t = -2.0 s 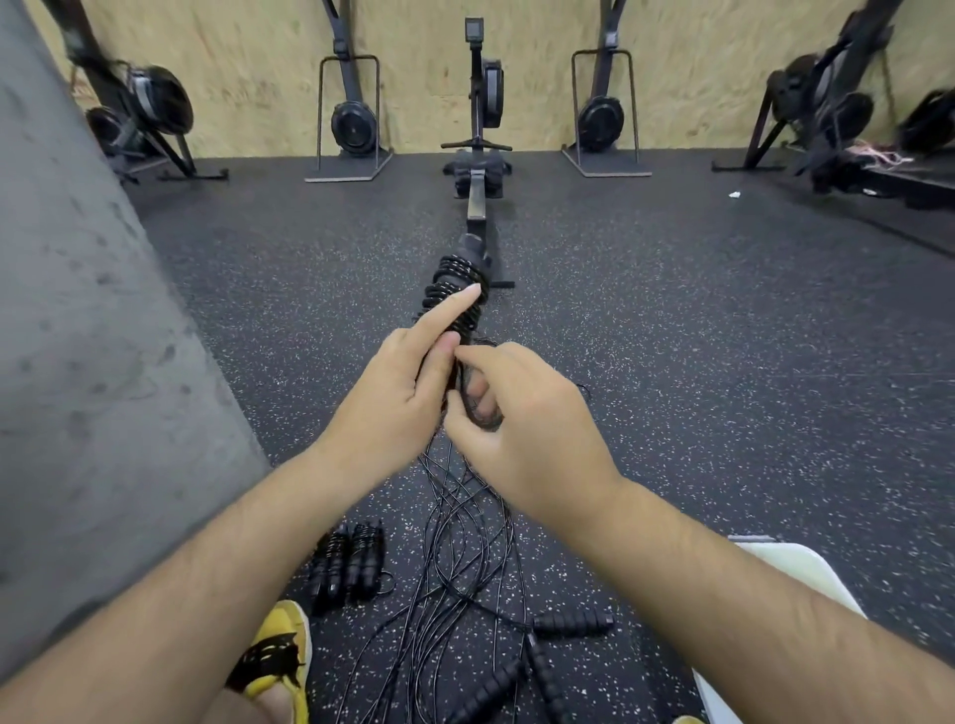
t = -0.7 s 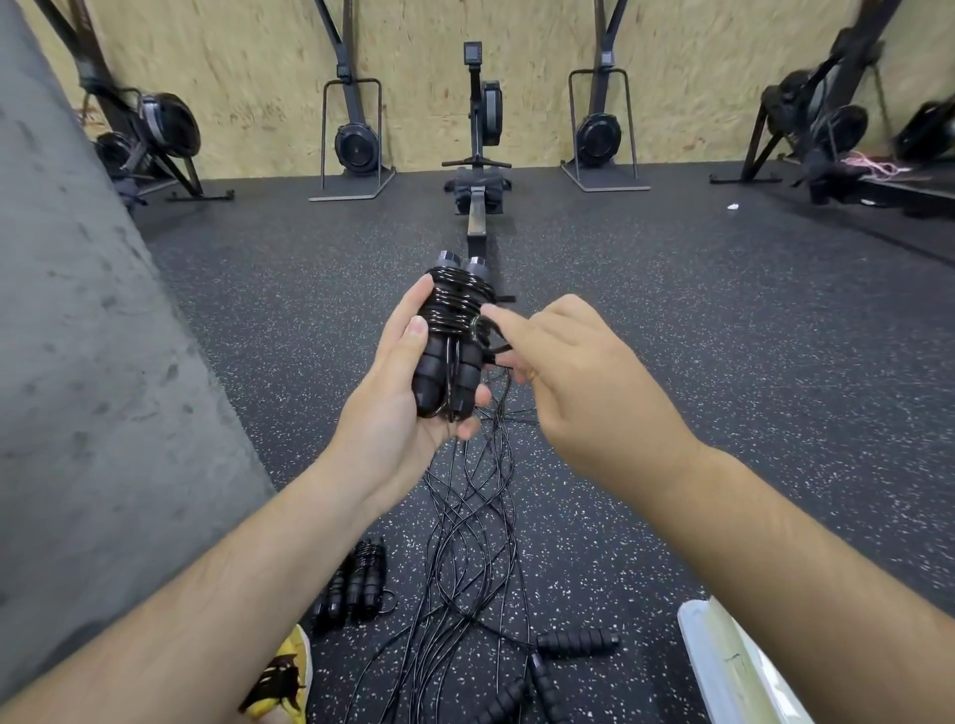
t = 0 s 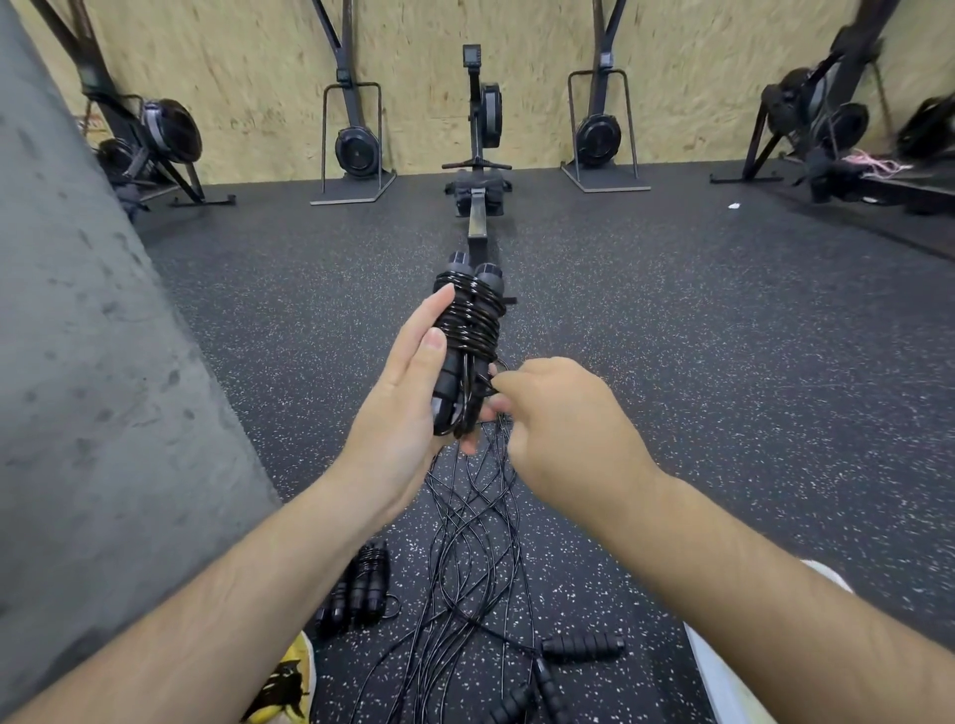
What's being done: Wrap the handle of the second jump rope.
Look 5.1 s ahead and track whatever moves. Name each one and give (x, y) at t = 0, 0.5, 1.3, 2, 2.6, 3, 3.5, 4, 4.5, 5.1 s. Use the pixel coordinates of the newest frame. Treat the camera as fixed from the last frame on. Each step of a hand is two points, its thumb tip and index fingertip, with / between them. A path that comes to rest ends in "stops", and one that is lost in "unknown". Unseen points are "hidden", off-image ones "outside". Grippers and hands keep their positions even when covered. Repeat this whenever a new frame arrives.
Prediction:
black jump rope: (469, 342) (461, 349) (455, 341) (455, 345) (451, 349) (450, 344) (451, 340) (467, 337) (475, 338) (481, 340)
left hand: (440, 333)/(457, 288) (453, 360)/(452, 296) (460, 358)/(450, 290) (462, 357)/(443, 293) (466, 366)/(441, 295) (479, 381)/(439, 290) (474, 366)/(441, 285) (503, 398)/(463, 296) (486, 413)/(473, 310) (477, 412)/(475, 318)
right hand: (523, 411)/(495, 413) (497, 405)/(492, 435) (468, 433)/(466, 385) (505, 396)/(473, 389) (476, 393)/(463, 385) (481, 390)/(471, 388) (484, 370)/(472, 347) (455, 382)/(470, 393) (486, 398)/(494, 433) (446, 389)/(461, 393)

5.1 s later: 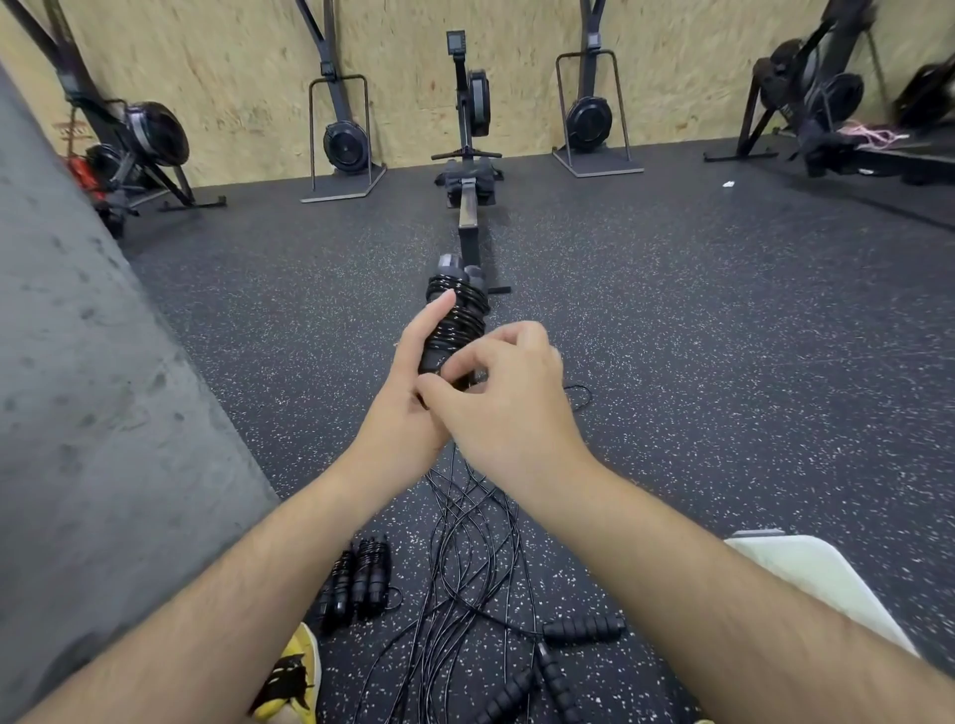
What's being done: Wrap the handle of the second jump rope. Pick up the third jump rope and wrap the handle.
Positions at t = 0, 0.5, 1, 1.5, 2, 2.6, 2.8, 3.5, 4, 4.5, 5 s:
black jump rope: (455, 327) (467, 322) (450, 341) (376, 355) (327, 413) (403, 544) (396, 563) (400, 577) stops
black jump rope: (557, 634) (557, 634) (557, 634) (557, 634) (557, 634) (557, 634) (557, 634) (564, 622) (587, 647) (557, 630) (567, 537)
left hand: (458, 401)/(450, 306) (472, 420)/(466, 315) (455, 428)/(458, 325) (406, 422)/(393, 347) (336, 474)/(333, 412) (382, 588)/(382, 555) (380, 601)/(376, 568) (508, 625)/(516, 607) (521, 649)/(527, 638) (532, 579)/(542, 580) (517, 425)/(521, 408)
right hand: (421, 378)/(436, 382) (431, 364)/(440, 362) (433, 381)/(452, 383) (409, 381)/(426, 361) (344, 450)/(340, 394) (406, 557)/(418, 532) (398, 580)/(411, 556) (520, 624)/(516, 608) (530, 652)/(541, 639) (541, 587)/(539, 594) (533, 471)/(539, 494)

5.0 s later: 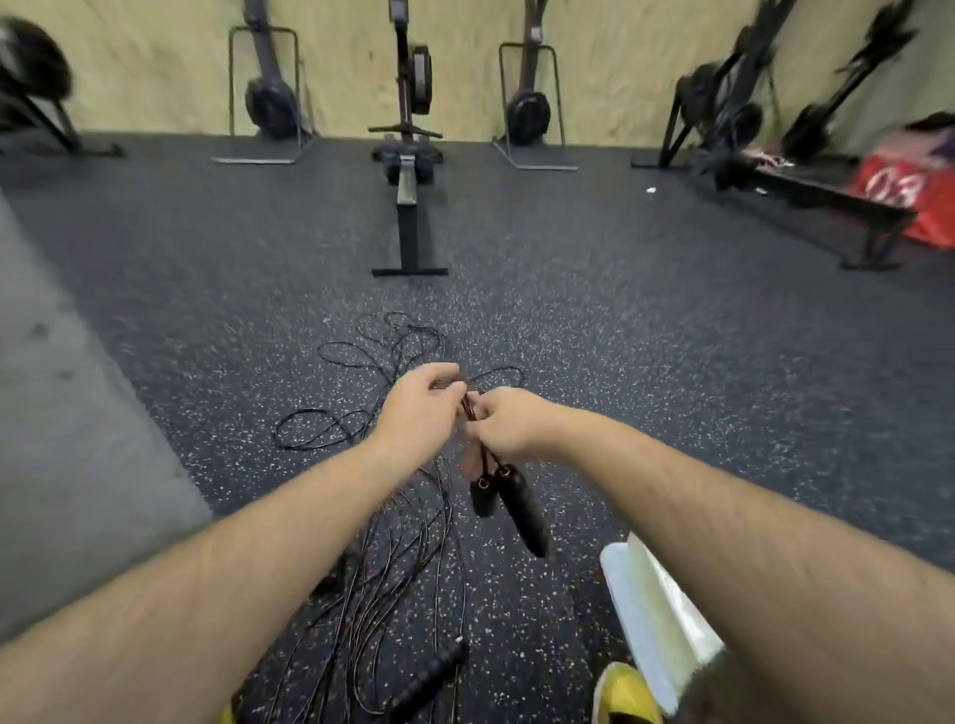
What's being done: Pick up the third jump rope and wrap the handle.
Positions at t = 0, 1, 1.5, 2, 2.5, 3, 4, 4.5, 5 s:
black jump rope: (503, 490) (466, 553) (381, 561) (493, 565) (406, 553) (446, 552) (429, 484) (445, 478) (437, 439)
left hand: (458, 385)/(461, 369) (424, 356)/(444, 368) (432, 370)/(449, 382) (462, 331)/(483, 332) (443, 343)/(456, 351) (413, 320)/(440, 339) (417, 352)/(438, 354) (462, 389)/(453, 398) (431, 340)/(430, 366)
right hand: (473, 428)/(478, 448) (444, 418)/(430, 419) (450, 297)/(440, 302) (474, 261)/(470, 218) (476, 364)/(448, 345) (413, 355)/(431, 380) (424, 359)/(424, 363) (446, 317)/(444, 312) (420, 384)/(436, 347)

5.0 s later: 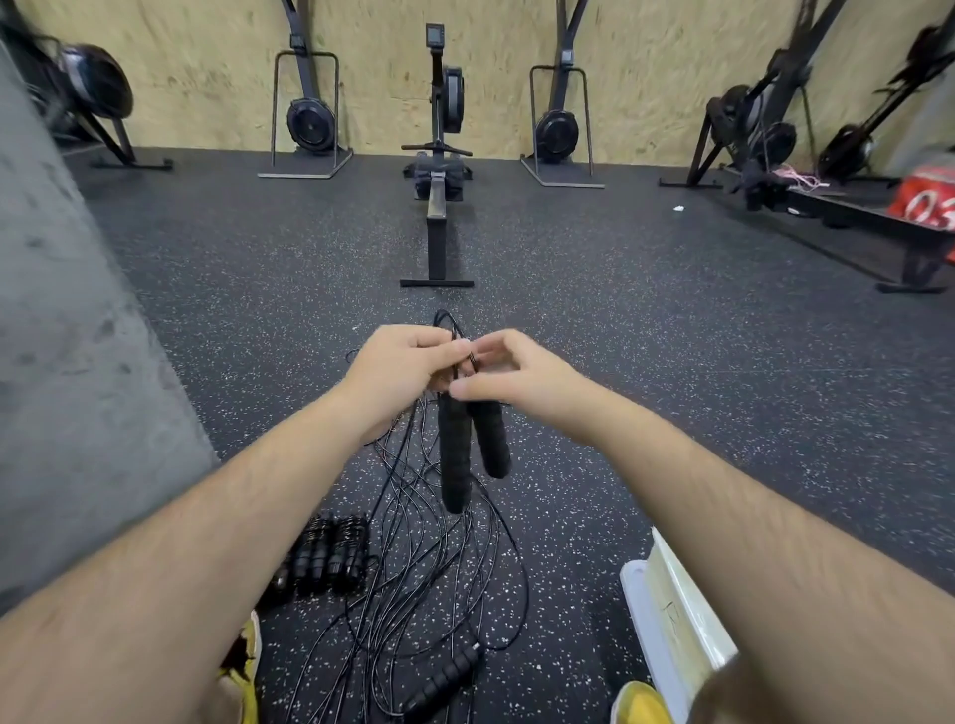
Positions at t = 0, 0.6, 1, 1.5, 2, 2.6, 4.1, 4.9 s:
black jump rope: (469, 440) (436, 411) (453, 407) (482, 417) (455, 367) (456, 366) (413, 354) (422, 346)
left hand: (466, 347)/(463, 371) (429, 309)/(441, 315) (412, 300)/(414, 340) (458, 429)/(462, 361) (446, 401)/(442, 318) (463, 399)/(437, 342) (412, 382)/(391, 317) (435, 377)/(404, 296)
right hand: (455, 387)/(469, 354) (422, 410)/(422, 395) (432, 399)/(434, 391) (440, 394)/(469, 400) (475, 345)/(483, 353) (480, 385)/(487, 359) (460, 296)/(433, 346) (444, 339)/(475, 351)

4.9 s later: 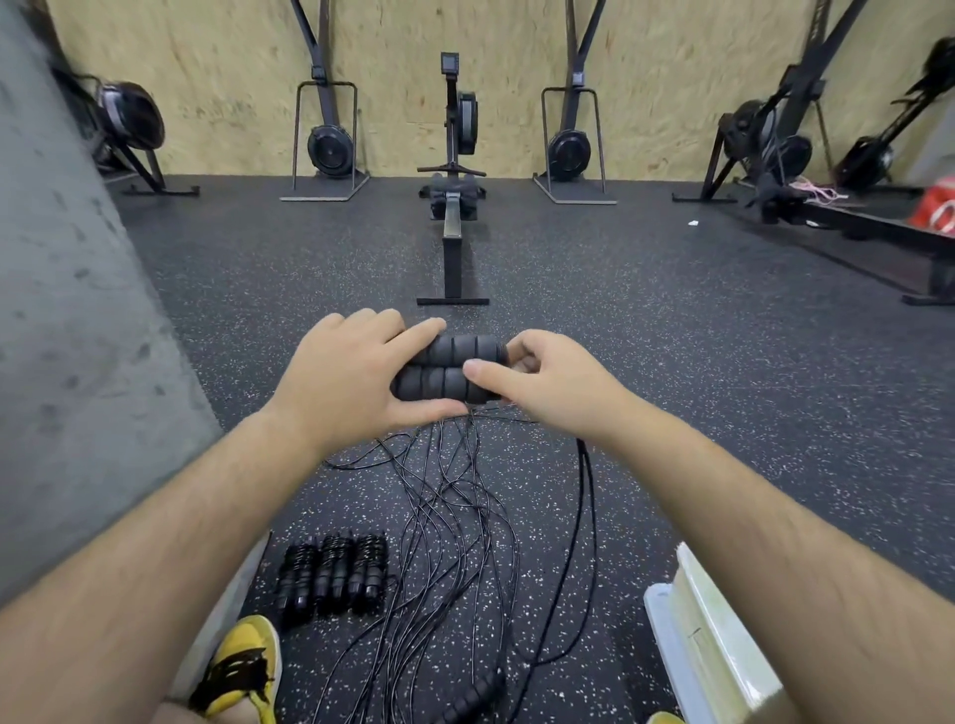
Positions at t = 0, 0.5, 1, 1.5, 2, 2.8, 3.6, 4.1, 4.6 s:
black jump rope: (446, 369) (452, 368) (447, 372) (469, 379) (437, 337) (446, 396) (440, 340) (421, 372) (473, 422)
left hand: (460, 400)/(428, 320) (466, 401)/(431, 314) (462, 403)/(417, 353) (488, 415)/(460, 354) (451, 372)/(407, 314) (459, 431)/(428, 375) (462, 378)/(419, 333) (442, 415)/(397, 360) (480, 469)/(470, 398)
right hand: (468, 363)/(498, 373) (474, 369)/(509, 371) (500, 355)/(494, 355) (512, 350)/(501, 355) (458, 388)/(446, 416) (498, 358)/(497, 362) (456, 398)/(452, 426) (460, 394)/(473, 413) (502, 365)/(498, 378)

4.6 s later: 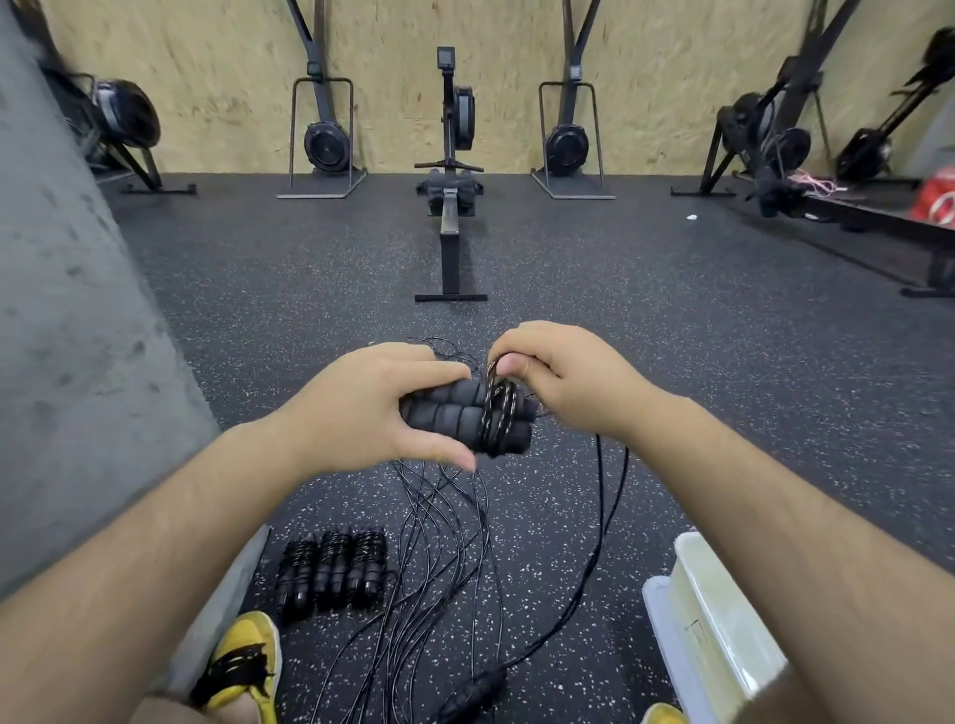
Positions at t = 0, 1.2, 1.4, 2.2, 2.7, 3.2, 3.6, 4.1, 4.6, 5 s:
black jump rope: (467, 415) (444, 342) (432, 347) (498, 421) (471, 340) (410, 342) (443, 393) (523, 390) (433, 335) (428, 384)
left hand: (474, 462)/(464, 391) (445, 374)/(429, 309) (434, 377)/(417, 317) (494, 463)/(504, 392) (475, 390)/(462, 323) (404, 386)/(390, 324) (432, 434)/(434, 368) (517, 454)/(506, 366) (422, 386)/(402, 329) (408, 428)/(408, 367)
right hand: (496, 358)/(492, 371) (457, 390)/(455, 420) (454, 402)/(485, 431) (501, 370)/(511, 366) (473, 377)/(464, 409) (439, 399)/(449, 428) (471, 352)/(476, 357) (522, 365)/(517, 379) (451, 390)/(445, 419) (457, 370)/(469, 379)

